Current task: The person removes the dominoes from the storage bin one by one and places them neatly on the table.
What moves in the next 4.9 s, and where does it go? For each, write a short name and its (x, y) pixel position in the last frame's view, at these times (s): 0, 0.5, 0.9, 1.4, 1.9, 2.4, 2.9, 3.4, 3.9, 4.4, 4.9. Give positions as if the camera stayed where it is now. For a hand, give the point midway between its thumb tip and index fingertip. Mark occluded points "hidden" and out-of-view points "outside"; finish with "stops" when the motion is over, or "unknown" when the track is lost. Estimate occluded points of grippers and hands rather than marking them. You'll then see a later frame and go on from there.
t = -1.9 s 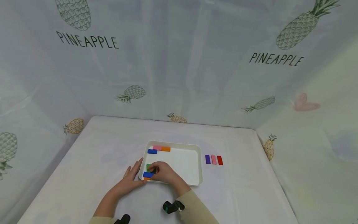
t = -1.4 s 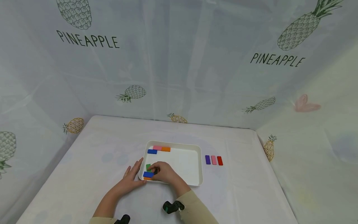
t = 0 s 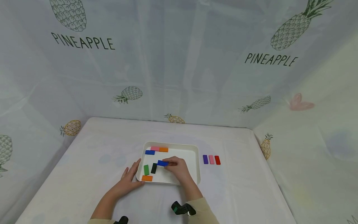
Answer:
blue domino: (163, 163) (173, 161) (184, 158) (196, 158) (208, 159) (220, 161) (225, 161) stops
right hand: (163, 166) (176, 162) (188, 160) (201, 159) (213, 158) (225, 160) (228, 161) (227, 163) stops

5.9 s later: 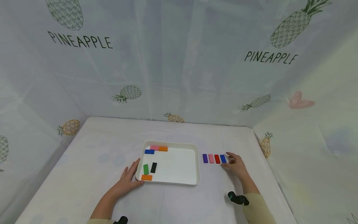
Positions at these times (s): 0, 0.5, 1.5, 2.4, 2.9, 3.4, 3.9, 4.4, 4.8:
orange domino: (147, 177) (147, 177) (147, 177) (147, 177) (147, 177) (147, 177) (146, 178) (148, 176) (154, 171)
right hand: (226, 160) (217, 161) (179, 164) (154, 169) (148, 178) (146, 181) (145, 181) (147, 180) (152, 175)

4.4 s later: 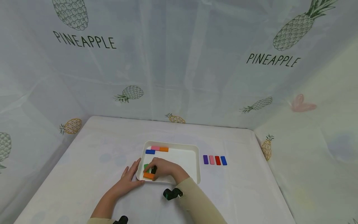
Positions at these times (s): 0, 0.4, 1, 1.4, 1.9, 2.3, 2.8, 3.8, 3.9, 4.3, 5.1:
orange domino: (149, 175) (155, 171) (169, 169) (182, 168) (197, 170) (209, 169) (222, 163) (231, 160) stops
right hand: (148, 179) (153, 175) (168, 172) (182, 172) (199, 174) (210, 173) (224, 167) (233, 163) stops

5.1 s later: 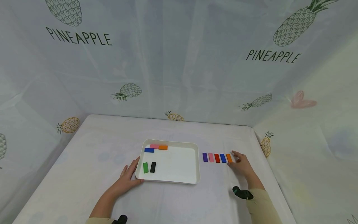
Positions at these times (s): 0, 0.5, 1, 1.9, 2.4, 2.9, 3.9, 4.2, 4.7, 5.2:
right hand: (232, 159) (231, 157) (214, 158) (185, 162) (169, 166) (157, 169) (151, 172) (151, 173) (150, 167) (150, 166)

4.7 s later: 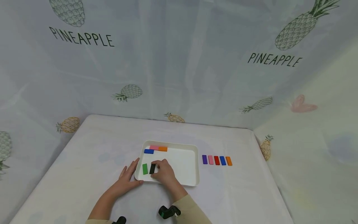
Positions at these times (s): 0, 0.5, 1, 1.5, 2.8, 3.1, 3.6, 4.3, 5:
black domino: (152, 169) (153, 168) (156, 165) (165, 167) (194, 165) (202, 165) (208, 170) stops
right hand: (151, 173) (151, 172) (154, 167) (163, 170) (194, 167) (203, 167) (208, 173) stops

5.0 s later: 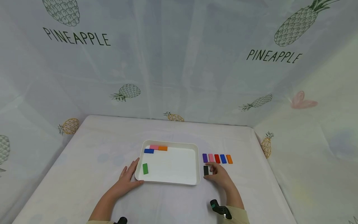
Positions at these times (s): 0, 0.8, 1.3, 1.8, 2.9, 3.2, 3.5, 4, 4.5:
right hand: (206, 173) (207, 173) (208, 172) (208, 171) (178, 167) (171, 167) (164, 168) (153, 168) (146, 170)

